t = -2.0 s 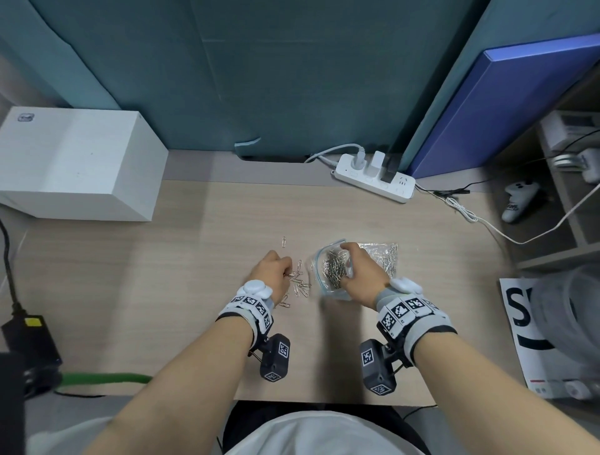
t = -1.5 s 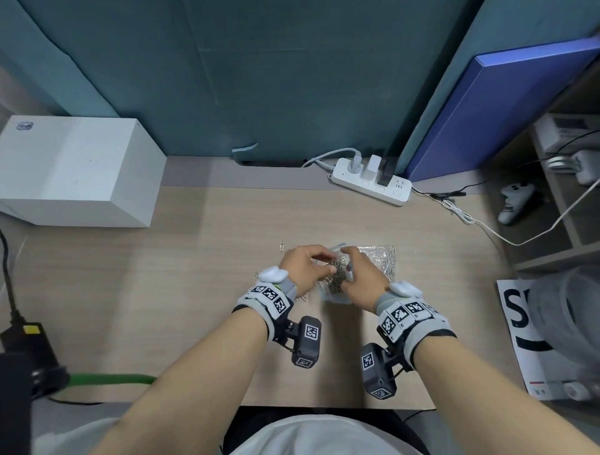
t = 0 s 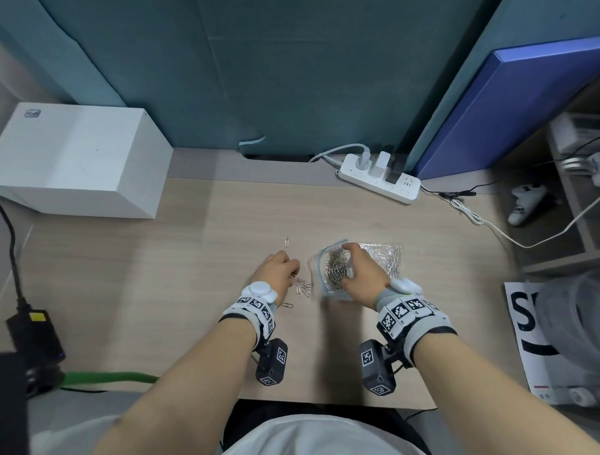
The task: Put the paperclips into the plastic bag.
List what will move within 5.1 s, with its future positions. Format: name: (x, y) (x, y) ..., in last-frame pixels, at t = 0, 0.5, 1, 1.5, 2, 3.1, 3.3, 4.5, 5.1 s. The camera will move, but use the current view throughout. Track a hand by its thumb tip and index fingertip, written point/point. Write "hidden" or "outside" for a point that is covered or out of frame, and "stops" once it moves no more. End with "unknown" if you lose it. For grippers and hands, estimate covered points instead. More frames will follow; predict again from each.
bunch of silver paperclips: (301, 284) (317, 260) (311, 271) (305, 281) (312, 263) (304, 284) (305, 284) (312, 282) (296, 287)
left hand: (287, 281)/(293, 273) (316, 265)/(321, 261) (310, 292)/(304, 266) (295, 276)/(299, 274) (311, 261)/(317, 260) (293, 286)/(296, 281) (292, 280)/(297, 278) (313, 286)/(313, 277) (305, 268)/(308, 264)

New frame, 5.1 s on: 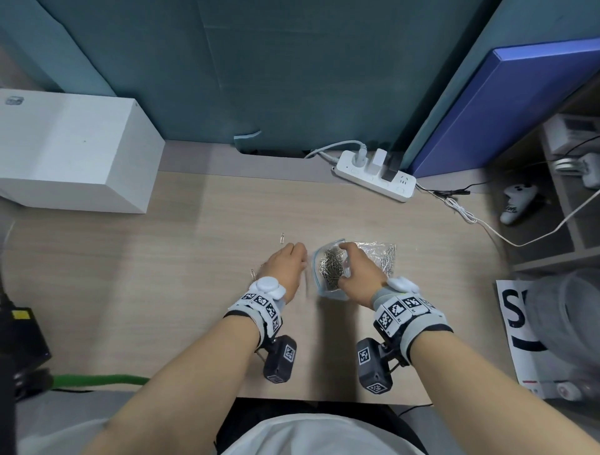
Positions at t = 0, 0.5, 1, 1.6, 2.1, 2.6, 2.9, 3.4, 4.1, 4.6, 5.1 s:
clear zip plastic bag: (352, 265) (352, 266) (351, 265) (353, 266) (347, 266) (346, 269) (347, 269) (346, 269) (345, 266) (340, 267) (336, 270)
bunch of silver paperclips: (291, 284) (278, 288) hidden hidden (283, 285) (285, 283) (307, 265) (285, 280) (303, 263) (272, 293) (254, 295)
left hand: (301, 265)/(304, 261) (262, 270)/(285, 250) (298, 285)/(297, 271) (292, 278)/(292, 271) (273, 292)/(281, 279) (272, 283)/(281, 282) (306, 272)/(309, 268) (288, 286)/(283, 275) (302, 271)/(305, 265) (271, 294)/(272, 277) (256, 305)/(250, 284)
right hand: (344, 280)/(340, 246) (342, 279)/(338, 247) (341, 279)/(336, 245) (342, 279)/(337, 245) (336, 277)/(332, 245) (336, 282)/(331, 250) (336, 283)/(331, 250) (335, 282)/(330, 248) (335, 279)/(329, 245) (330, 283)/(323, 251) (327, 285)/(318, 251)

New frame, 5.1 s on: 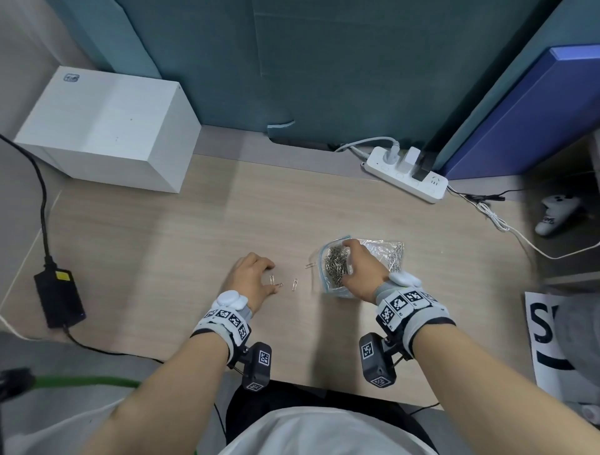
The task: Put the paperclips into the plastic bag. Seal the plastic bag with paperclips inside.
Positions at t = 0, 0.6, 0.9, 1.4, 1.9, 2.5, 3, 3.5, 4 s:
bunch of silver paperclips: (275, 281) (297, 268) (308, 260) (301, 265) (300, 262) (298, 282) (301, 278) hidden hidden
left hand: (276, 290)/(272, 270) (287, 269)/(297, 261) (313, 264)/(310, 259) (289, 264)/(298, 262) (296, 267)/(301, 259) (295, 283)/(294, 280) (282, 289)/(288, 271) (290, 276)/(293, 269) (263, 268)/(272, 263)

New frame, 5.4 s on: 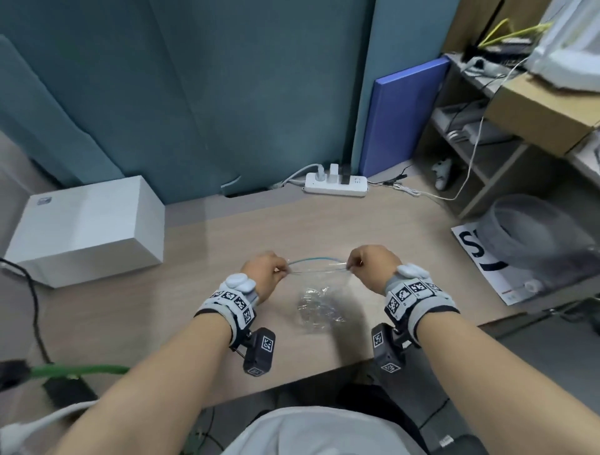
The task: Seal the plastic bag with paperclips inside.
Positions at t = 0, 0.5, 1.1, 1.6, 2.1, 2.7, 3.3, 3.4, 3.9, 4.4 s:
clear zip plastic bag: (319, 294) (322, 233) (318, 254) (323, 269) (331, 271) (328, 264) (328, 264) (327, 265) (324, 270) (317, 266)
left hand: (286, 271)/(290, 271) (284, 229)/(286, 229) (278, 237)/(280, 231) (324, 248)/(318, 235) (338, 242)/(336, 242) (329, 239)/(323, 240) (323, 238)/(319, 238) (322, 238)/(315, 237) (317, 242)/(313, 241) (310, 241)/(303, 243)
right hand: (354, 268)/(350, 274) (366, 224)/(356, 227) (360, 238)/(356, 229) (343, 248)/(343, 249) (340, 251)/(343, 249) (335, 248)/(339, 247) (323, 244)/(329, 242) (326, 243)/(331, 243) (322, 246)/(324, 246) (315, 243)/(316, 243)

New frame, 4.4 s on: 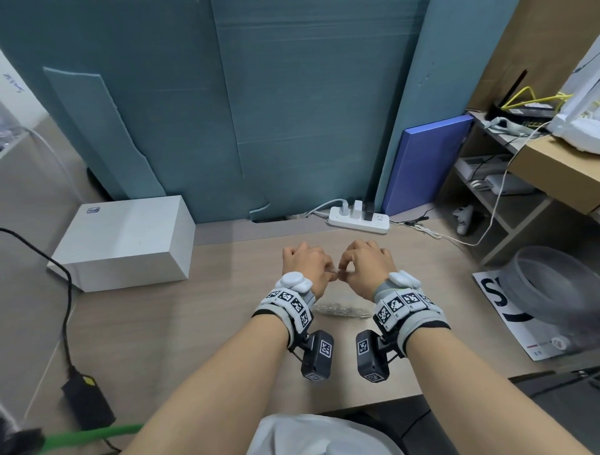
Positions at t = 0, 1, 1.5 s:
clear zip plastic bag: (341, 296) (344, 269) (342, 262)
left hand: (336, 272)/(329, 273) (318, 238)/(318, 240) (315, 241)/(306, 241)
right hand: (341, 274)/(342, 274) (340, 238)/(343, 238) (372, 237)/(368, 234)

